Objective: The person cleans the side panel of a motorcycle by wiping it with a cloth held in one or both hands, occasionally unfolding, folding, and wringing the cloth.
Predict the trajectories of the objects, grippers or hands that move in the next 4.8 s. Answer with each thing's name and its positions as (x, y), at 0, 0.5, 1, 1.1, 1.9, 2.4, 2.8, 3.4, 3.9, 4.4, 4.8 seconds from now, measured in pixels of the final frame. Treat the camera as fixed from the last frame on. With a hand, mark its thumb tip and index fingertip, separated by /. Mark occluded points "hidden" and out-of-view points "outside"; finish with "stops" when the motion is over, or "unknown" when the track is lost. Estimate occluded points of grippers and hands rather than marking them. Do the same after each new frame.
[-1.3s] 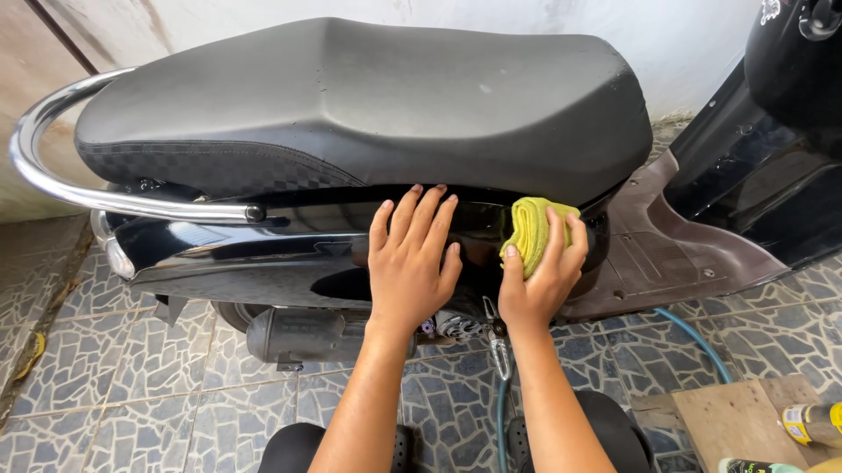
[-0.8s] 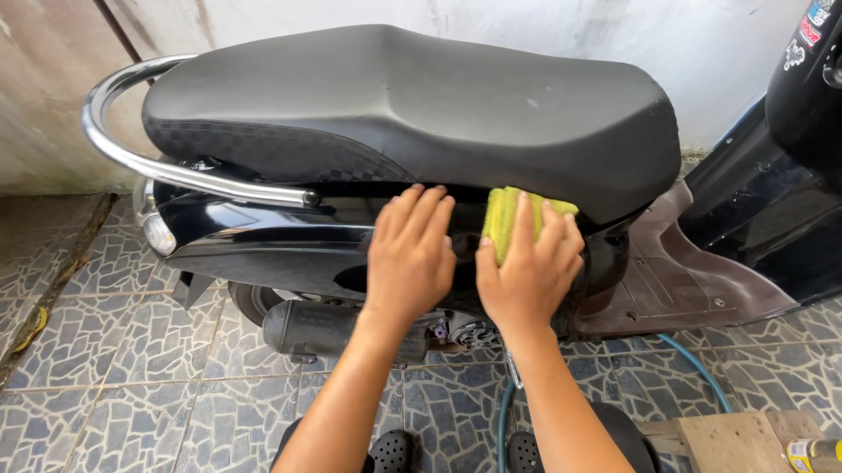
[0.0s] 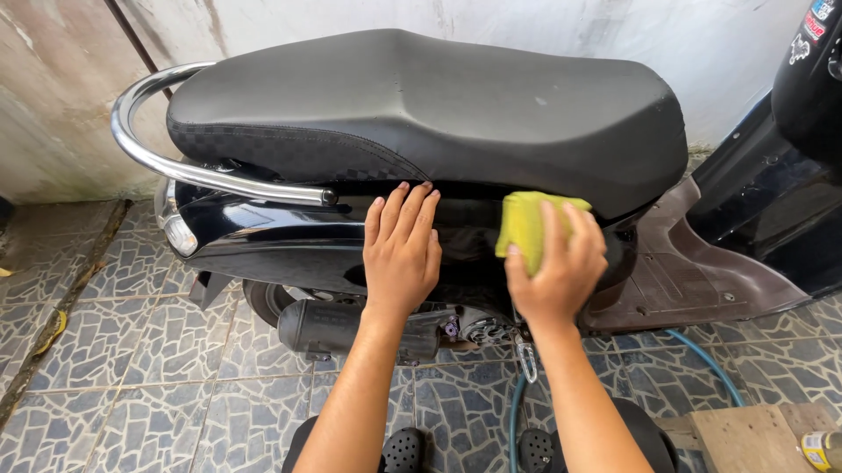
yellow-green microfiber cloth: (538, 227) (537, 244) (511, 242) (499, 255) (554, 250) (572, 271) (577, 255) (571, 262) (568, 266) (565, 271) (570, 259)
left hand: (432, 226)/(437, 189) (433, 227)/(436, 191) (434, 230)/(435, 191) (434, 229)/(436, 190) (501, 242)/(505, 194) (542, 256)/(560, 216) stops
right hand: (515, 242)/(540, 200) (503, 263)/(543, 222) (472, 259)/(506, 222) (459, 271)/(493, 236) (516, 264)/(564, 230) (538, 274)/(589, 254) (545, 264)/(591, 236) (538, 267)/(582, 244) (534, 266)/(581, 246) (533, 271)/(579, 250) (539, 267)/(581, 237)

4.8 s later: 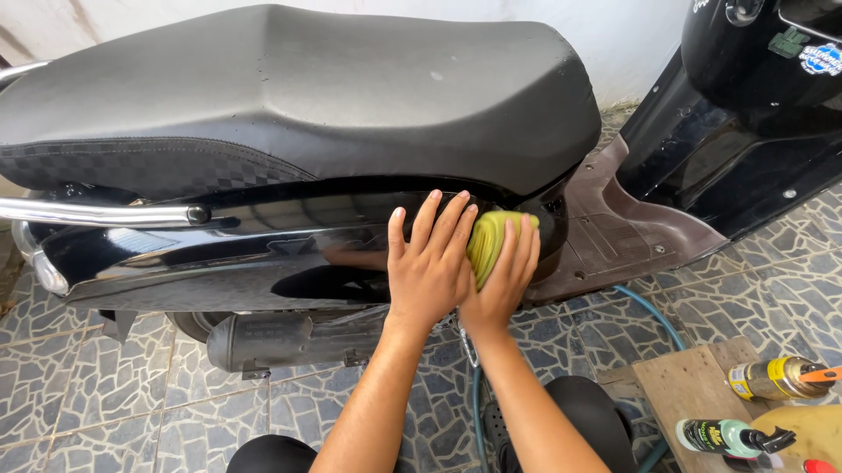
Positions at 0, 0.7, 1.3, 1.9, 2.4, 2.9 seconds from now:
yellow-green microfiber cloth: (496, 242) (491, 254) (496, 246) (500, 233) (511, 231) (517, 235)
left hand: (457, 246)/(476, 204) (457, 246)/(476, 205) (457, 245)/(479, 205) (458, 248)/(479, 205) (489, 236)/(499, 196) (502, 241)/(506, 196)
right hand: (467, 254)/(504, 217) (457, 259)/(496, 233) (468, 258)/(505, 220) (479, 250)/(517, 202) (491, 240)/(519, 201) (500, 252)/(531, 212)

